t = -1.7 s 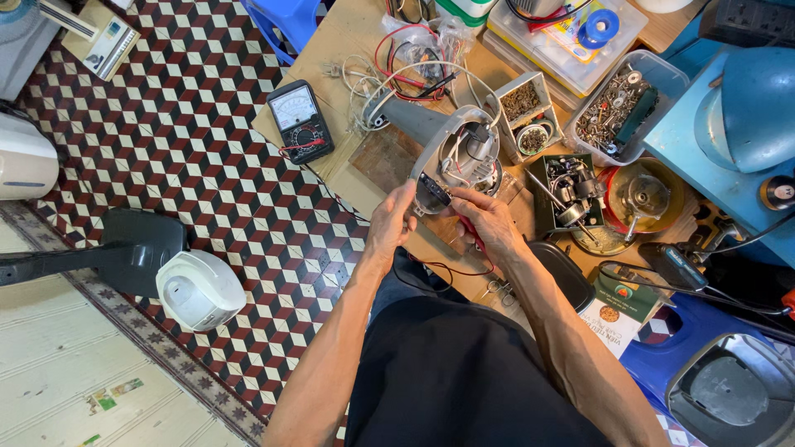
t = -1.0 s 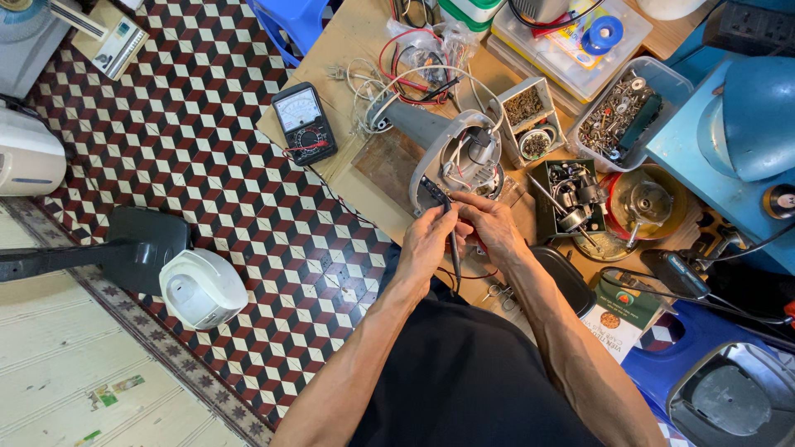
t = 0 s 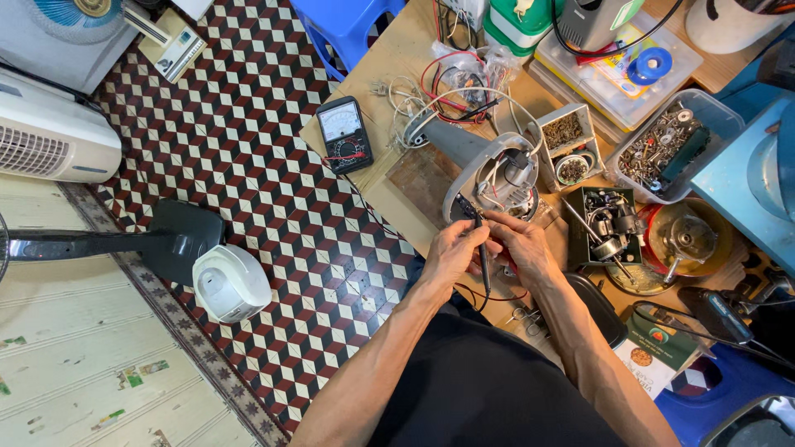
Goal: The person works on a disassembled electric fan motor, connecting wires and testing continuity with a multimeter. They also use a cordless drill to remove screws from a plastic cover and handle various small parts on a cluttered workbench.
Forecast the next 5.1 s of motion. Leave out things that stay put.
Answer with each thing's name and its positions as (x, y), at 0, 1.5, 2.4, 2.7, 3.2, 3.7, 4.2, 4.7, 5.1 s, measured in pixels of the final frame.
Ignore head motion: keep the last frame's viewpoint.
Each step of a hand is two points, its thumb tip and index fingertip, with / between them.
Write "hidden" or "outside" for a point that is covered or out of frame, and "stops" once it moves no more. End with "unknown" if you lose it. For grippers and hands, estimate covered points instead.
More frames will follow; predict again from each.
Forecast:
red multimeter probe: (504, 264) (503, 252) (510, 255) (502, 250) (503, 247) stops
black multimeter probe: (483, 255) hidden (438, 207) (438, 205) stops
left hand: (483, 227)/(487, 226) (452, 202)/(459, 196) (457, 195)/(454, 193) (455, 193)/(455, 191) (459, 191)/(460, 192) (453, 187)/(458, 195) (457, 187)/(453, 186) (459, 186)/(455, 188) (456, 186)/(456, 192)
right hand: (494, 225)/(485, 215) (493, 221)/(486, 210) (494, 233)/(489, 228) (492, 223)/(477, 229) (492, 219)/(480, 223) stops

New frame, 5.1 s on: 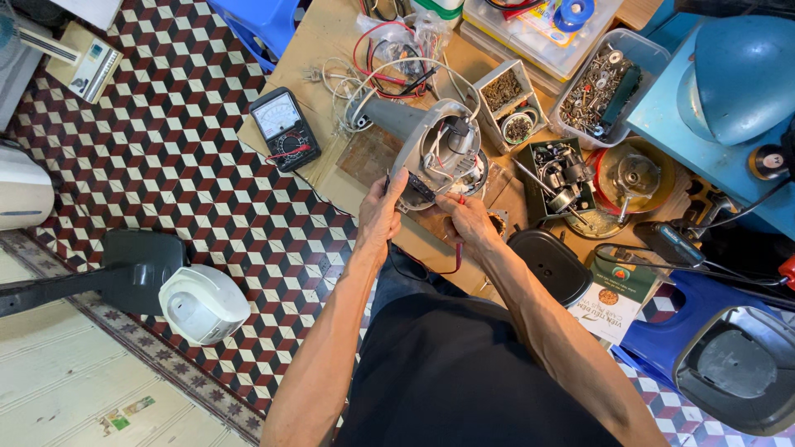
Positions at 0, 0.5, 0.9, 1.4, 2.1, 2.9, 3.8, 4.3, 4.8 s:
left hand: (399, 174)/(404, 178) (400, 175)/(404, 178) (403, 174)/(399, 172) (400, 175)/(401, 174) (400, 174)/(399, 176) (400, 171)/(390, 162) (400, 174)/(393, 168) (399, 172)/(392, 163) (401, 170)/(389, 160)

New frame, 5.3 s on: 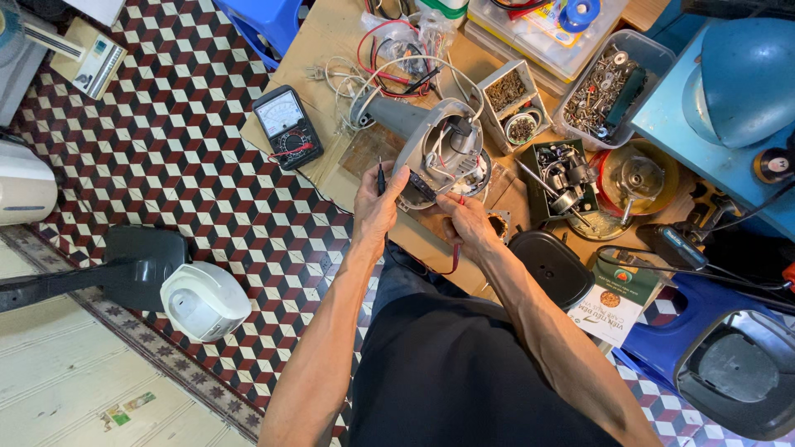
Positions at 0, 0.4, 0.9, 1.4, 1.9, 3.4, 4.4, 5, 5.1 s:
grey plastic fan motor housing with switch: (437, 147) (438, 147) (439, 147) (438, 148) (436, 147) (437, 148) (428, 130) (426, 88) (433, 89)
red multimeter probe: (460, 222) (458, 222) (460, 223) (458, 225) (455, 226) (456, 225) (466, 260) (437, 189) (431, 166)
black multimeter probe: (381, 185) (382, 185) (384, 184) (381, 190) hidden (381, 189) (371, 156) (366, 95) (372, 97)
left hand: (402, 168)/(394, 160) (403, 169)/(392, 161) (403, 169)/(398, 170) (405, 177)/(396, 167) (397, 176)/(402, 179) (399, 175)/(395, 168) (385, 145)/(390, 155) (383, 88)/(382, 108) (387, 93)/(387, 109)
right hand: (443, 196)/(430, 204) (442, 197)/(430, 203) (443, 197)/(431, 198) (441, 198)/(429, 201) (441, 197)/(428, 202) (442, 198)/(426, 200) (445, 230)/(432, 232) (444, 202)/(433, 192) (435, 183)/(433, 169)

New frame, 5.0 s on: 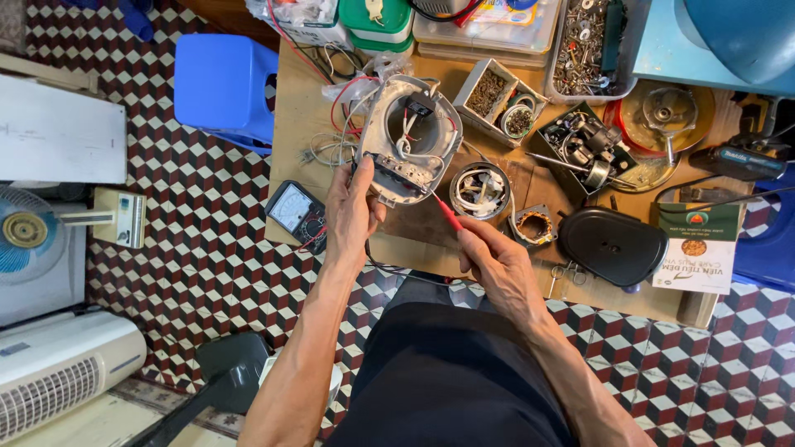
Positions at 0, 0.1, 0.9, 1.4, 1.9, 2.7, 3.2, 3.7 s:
grey plastic fan motor housing with switch: (405, 139) (411, 137) (415, 149) (416, 150) (413, 149) (407, 163) (419, 180) (426, 181)
red multimeter probe: (456, 223) (441, 206) (442, 224) (478, 229) (469, 196) (458, 206) (462, 217) (464, 220)
black multimeter probe: (354, 171) (360, 170) (380, 203) (381, 205) (377, 201) (377, 226) (382, 233) (385, 233)
left hand: (366, 160)/(374, 174) (372, 162)/(378, 172) (402, 194)/(406, 185) (405, 204)/(406, 189) (406, 202)/(412, 200) (405, 220)/(408, 217) (413, 236)/(408, 232) (418, 232)/(415, 227)
right hand: (468, 235)/(454, 227) (452, 222)/(445, 206) (449, 234)/(447, 221) (491, 228)/(477, 209) (454, 205)/(462, 188) (439, 214)/(450, 199) (443, 229)/(456, 213) (443, 232)/(457, 217)

